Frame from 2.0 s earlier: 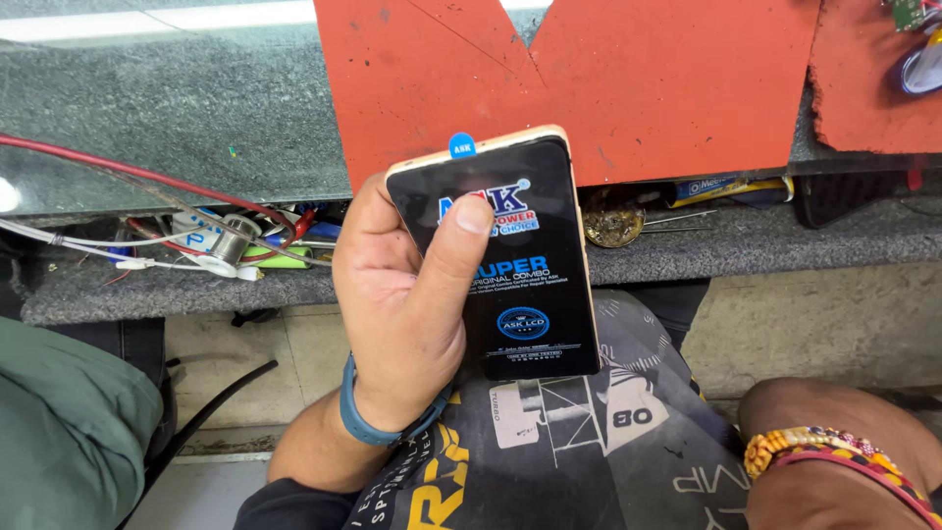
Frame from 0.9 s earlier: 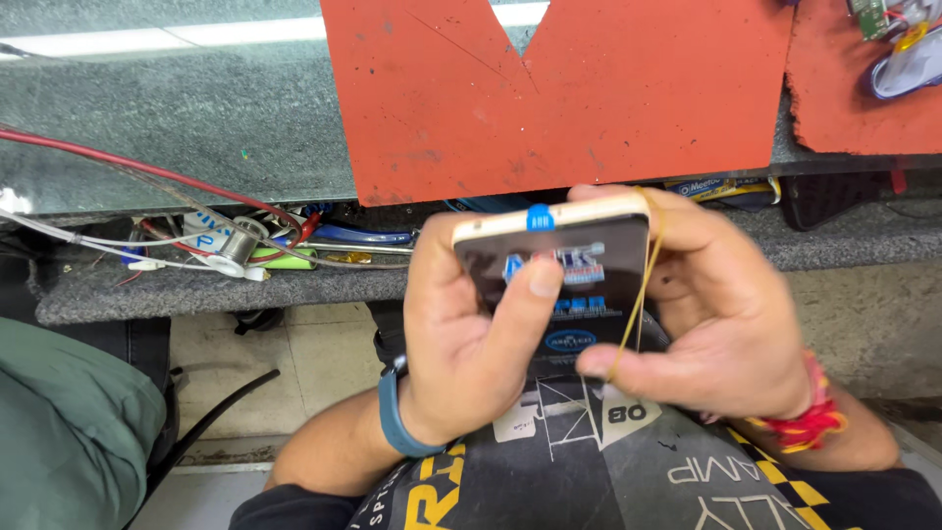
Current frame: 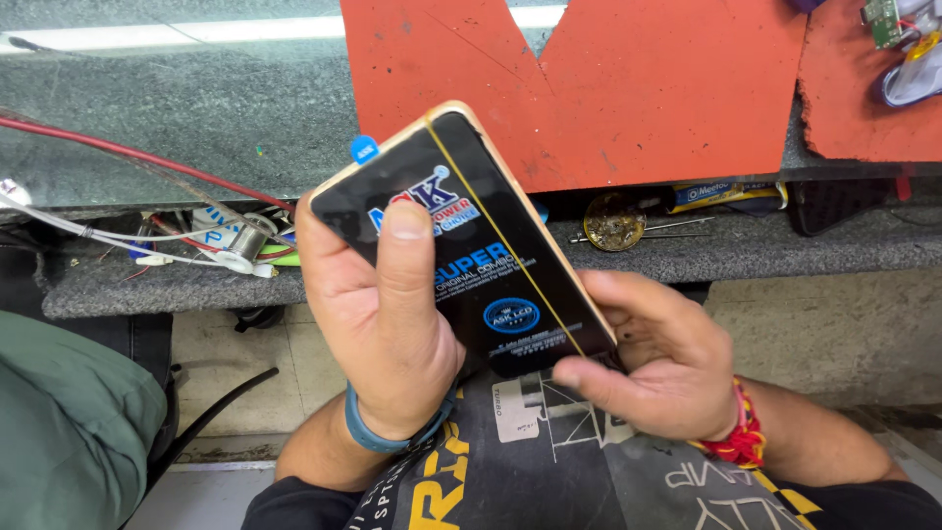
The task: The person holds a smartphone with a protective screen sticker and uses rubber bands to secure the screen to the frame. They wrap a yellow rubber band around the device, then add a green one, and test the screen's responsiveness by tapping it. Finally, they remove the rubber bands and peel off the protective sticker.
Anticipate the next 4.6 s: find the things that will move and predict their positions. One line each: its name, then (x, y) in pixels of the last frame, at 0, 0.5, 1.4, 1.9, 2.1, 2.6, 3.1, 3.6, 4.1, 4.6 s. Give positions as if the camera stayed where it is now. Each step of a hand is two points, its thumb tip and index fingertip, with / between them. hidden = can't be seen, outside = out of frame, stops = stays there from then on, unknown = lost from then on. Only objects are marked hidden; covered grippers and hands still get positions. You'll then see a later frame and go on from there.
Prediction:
gold smartphone with printed screen sticker: (468, 243) (602, 285) (584, 362) (630, 330) (614, 334) (620, 344) (639, 358) (645, 361) (611, 322) (429, 306)
yellow rubber band: (503, 236) (599, 281) (626, 359) (611, 327) (588, 331) (594, 342) (627, 355) (638, 360) (574, 316) (402, 333)
grey felt-lined tool drawer: (574, 253) (574, 253) (574, 253) (574, 253) (574, 253) (574, 253) (574, 253) (574, 253) (574, 253) (539, 256)
left hand: (403, 219)/(389, 194) (504, 326)/(508, 261) (552, 384)/(563, 349) (602, 362)/(603, 322) (594, 358)/(589, 307) (584, 363)/(591, 329) (604, 383)/(619, 341) (619, 386)/(630, 347) (585, 352)/(581, 307) (395, 301)/(391, 262)
right hand: (564, 369)/(583, 267) (719, 273)/(739, 219) (607, 387)/(610, 332) (665, 341)/(655, 293) (643, 352)/(642, 303) (666, 349)/(641, 314) (682, 363)/(666, 334) (686, 362)/(668, 344) (704, 320)/(633, 287) (601, 293)/(623, 257)

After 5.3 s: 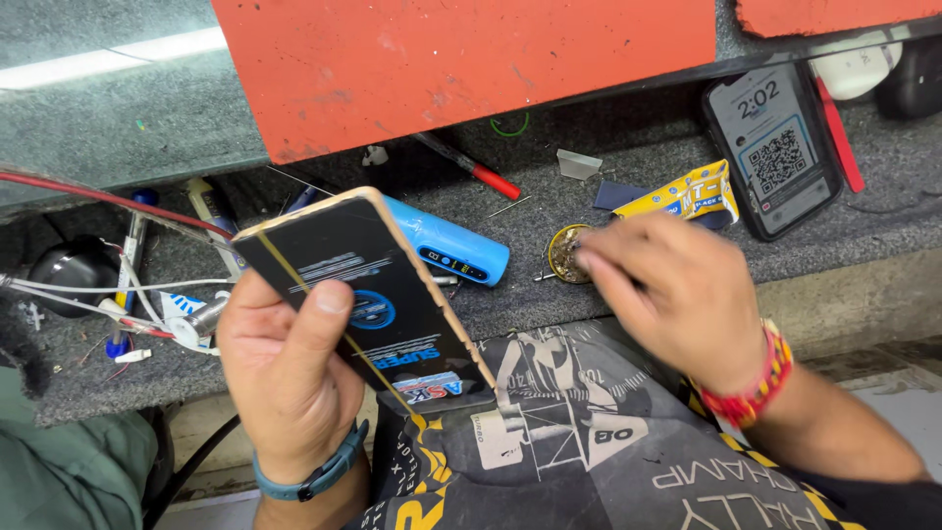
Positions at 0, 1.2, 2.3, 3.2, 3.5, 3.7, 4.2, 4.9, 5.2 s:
gold smartphone with printed screen sticker: (371, 302) (428, 277) (557, 319) (433, 249) (495, 249) (528, 259) (580, 241) (591, 270) (549, 219)
yellow rubber band: (341, 333) (395, 302) (515, 305) (388, 281) (505, 298) (538, 310) (597, 290) (629, 294) (590, 209)
green rubber band: hidden hidden (636, 289) (452, 224) (486, 230) (524, 228) (555, 213) (556, 272) (516, 221)
left hand: (336, 290)/(330, 251) (395, 255)/(409, 210) (564, 340)/(552, 295) (428, 258)/(397, 216) (385, 249)/(367, 207) (405, 258)/(405, 198) (445, 271)/(452, 221) (461, 240)/(612, 262) (440, 224)/(588, 211)
right hand: (581, 261)/(586, 241) (640, 418)/(632, 325) (595, 378)/(582, 225) (534, 332)/(506, 237) (636, 231)/(615, 158) (742, 310)/(674, 107) (589, 319)/(716, 69) (652, 307)/(594, 79) (543, 345)/(714, 76)

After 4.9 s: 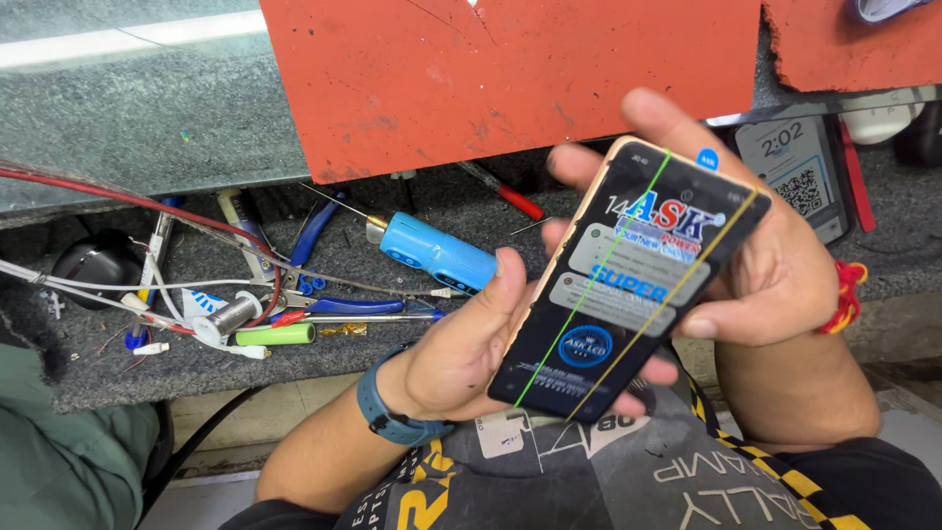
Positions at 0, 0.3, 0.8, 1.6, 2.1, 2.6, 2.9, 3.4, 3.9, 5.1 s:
gold smartphone with printed screen sticker: (626, 280) (588, 230) (574, 226) (545, 195) (550, 197) (563, 202) (542, 230) (530, 232) (534, 235) (546, 234)
yellow rubber band: (662, 303) (629, 222) (614, 222) (589, 189) (594, 192) (606, 196) (592, 220) (578, 222) (582, 228) (591, 225)
green rubber band: (592, 280) (556, 230) (539, 229) (515, 199) (513, 204) (522, 210) (510, 238) (497, 242) (502, 244) (514, 243)
left hand: (502, 245)/(641, 275) (483, 229)/(619, 226) (466, 227)/(603, 208) (438, 208)/(585, 184) (437, 213)/(585, 179) (453, 214)/(593, 195) (447, 213)/(586, 212) (417, 206)/(569, 212) (423, 211)/(579, 225) (429, 214)/(586, 212)
right hand: (684, 316)/(640, 103) (571, 352)/(762, 107) (673, 259)/(780, 162) (571, 405)/(559, 352) (596, 388)/(614, 300) (608, 406)/(613, 301) (652, 402)/(633, 292) (663, 397)/(655, 272) (645, 423)/(633, 292) (655, 406)/(629, 243)

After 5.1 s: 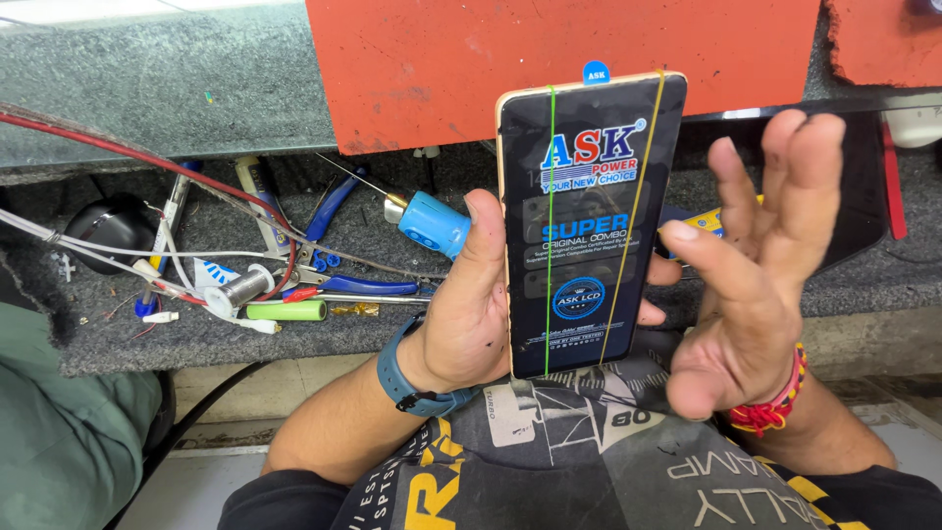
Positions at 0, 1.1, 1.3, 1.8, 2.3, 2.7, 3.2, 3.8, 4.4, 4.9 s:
gold smartphone with printed screen sticker: (583, 224) (577, 210) (577, 210) (579, 212) (583, 212) (583, 207) (596, 206) (610, 207) (631, 196) (629, 196)
yellow rubber band: (631, 218) (624, 201) (624, 203) (625, 205) (627, 206) (631, 200) (644, 199) (656, 198) (675, 192) (672, 191)
green rubber band: (549, 231) (545, 213) (545, 217) (549, 218) (553, 215) (553, 216) (560, 216) (572, 212) (590, 200) (587, 200)
left hand: (467, 195)/(623, 205) (462, 181)/(611, 202) (462, 182)/(613, 195) (464, 187)/(617, 185) (470, 185)/(613, 208) (471, 189)/(621, 189) (480, 191)/(608, 189) (517, 245)/(590, 206) (567, 339)/(572, 196) (563, 342)/(570, 194)
right hand: (691, 402)/(669, 238) (599, 478)/(561, 356) (620, 486)/(577, 362) (612, 482)/(573, 355) (606, 487)/(561, 364) (695, 399)/(698, 282) (582, 341)/(595, 225) (625, 331)/(607, 220) (638, 329)/(626, 209) (627, 327)/(622, 213)

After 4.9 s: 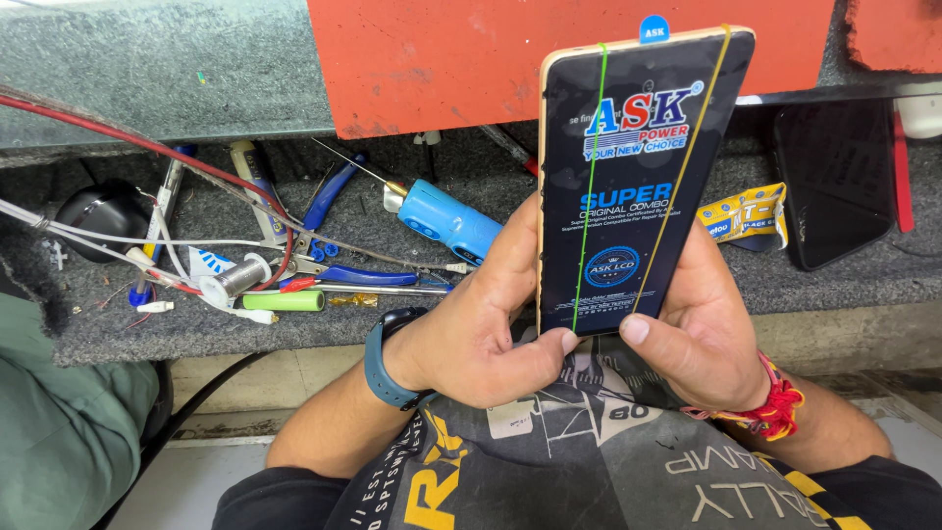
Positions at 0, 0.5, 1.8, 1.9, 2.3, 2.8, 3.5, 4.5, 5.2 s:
gold smartphone with printed screen sticker: (633, 184) (633, 184) (626, 182) (612, 198) (539, 183) (538, 181) (550, 179) (573, 188) (577, 188)
yellow rubber band: (677, 180) (679, 176) (671, 173) (661, 184) (590, 165) (594, 167) (605, 168) (626, 173) (630, 173)
green rubber band: (589, 188) (595, 193) (590, 190) (580, 209) (512, 197) (521, 193) (525, 191) (549, 200) (551, 200)
left hand: (563, 335)/(571, 182) (564, 344)/(568, 189) (555, 331)/(583, 196) (522, 266)/(575, 178) (406, 167)/(599, 157) (394, 165)/(607, 131) (402, 161)/(605, 103) (429, 181)/(595, 105) (434, 192)/(595, 106)
right hand: (629, 319)/(625, 203) (607, 293)/(615, 209) (621, 307)/(614, 195) (632, 315)/(600, 207) (560, 377)/(617, 195) (581, 339)/(621, 201) (616, 327)/(587, 243) (590, 323)/(578, 235) (583, 336)/(582, 235)

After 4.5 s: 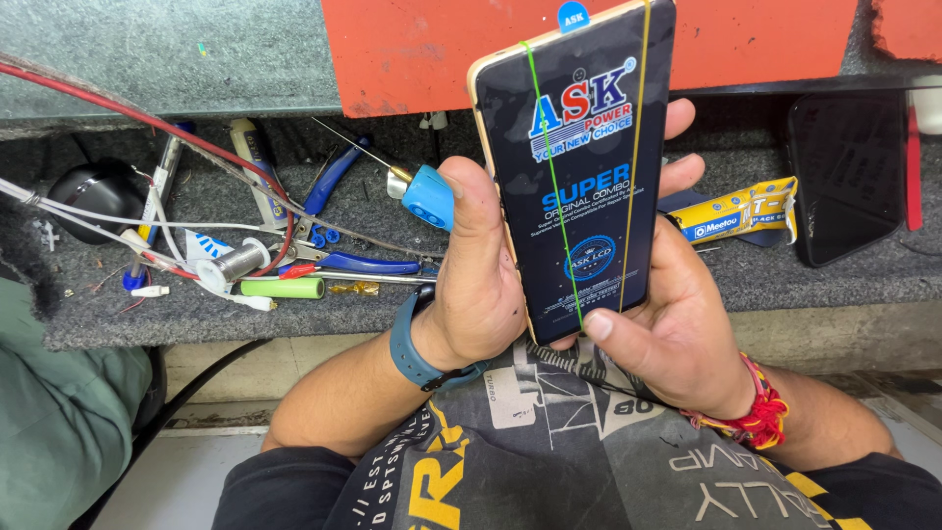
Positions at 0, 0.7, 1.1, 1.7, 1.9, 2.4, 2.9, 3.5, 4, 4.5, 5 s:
gold smartphone with printed screen sticker: (580, 177) (584, 177) (565, 176) (564, 175) (572, 179) (579, 178) (580, 180) (581, 179) (582, 179) (556, 170) (557, 170)
yellow rubber band: (634, 162) (638, 162) (622, 164) (620, 162) (627, 167) (632, 166) (629, 168) (631, 167) (632, 167) (610, 158) (612, 158)
green rubber band: (555, 188) (557, 189) (538, 184) (539, 185) (547, 191) (556, 189) (555, 186) (560, 185) (558, 185) (536, 182) (537, 181)
left hand: (434, 165)/(605, 91) (440, 175)/(605, 93) (408, 145)/(600, 78) (414, 161)/(621, 116) (434, 166)/(629, 140) (447, 158)/(632, 116) (448, 165)/(618, 115) (452, 170)/(617, 125) (449, 173)/(620, 125) (415, 151)/(606, 112) (424, 153)/(611, 151)
right hand: (593, 315)/(582, 227) (586, 328)/(586, 226) (620, 298)/(579, 245) (597, 323)/(575, 232) (588, 311)/(570, 237) (607, 297)/(573, 236) (573, 322)/(574, 214) (566, 321)/(568, 213) (569, 326)/(572, 215) (609, 350)/(672, 228) (573, 380)/(592, 286)

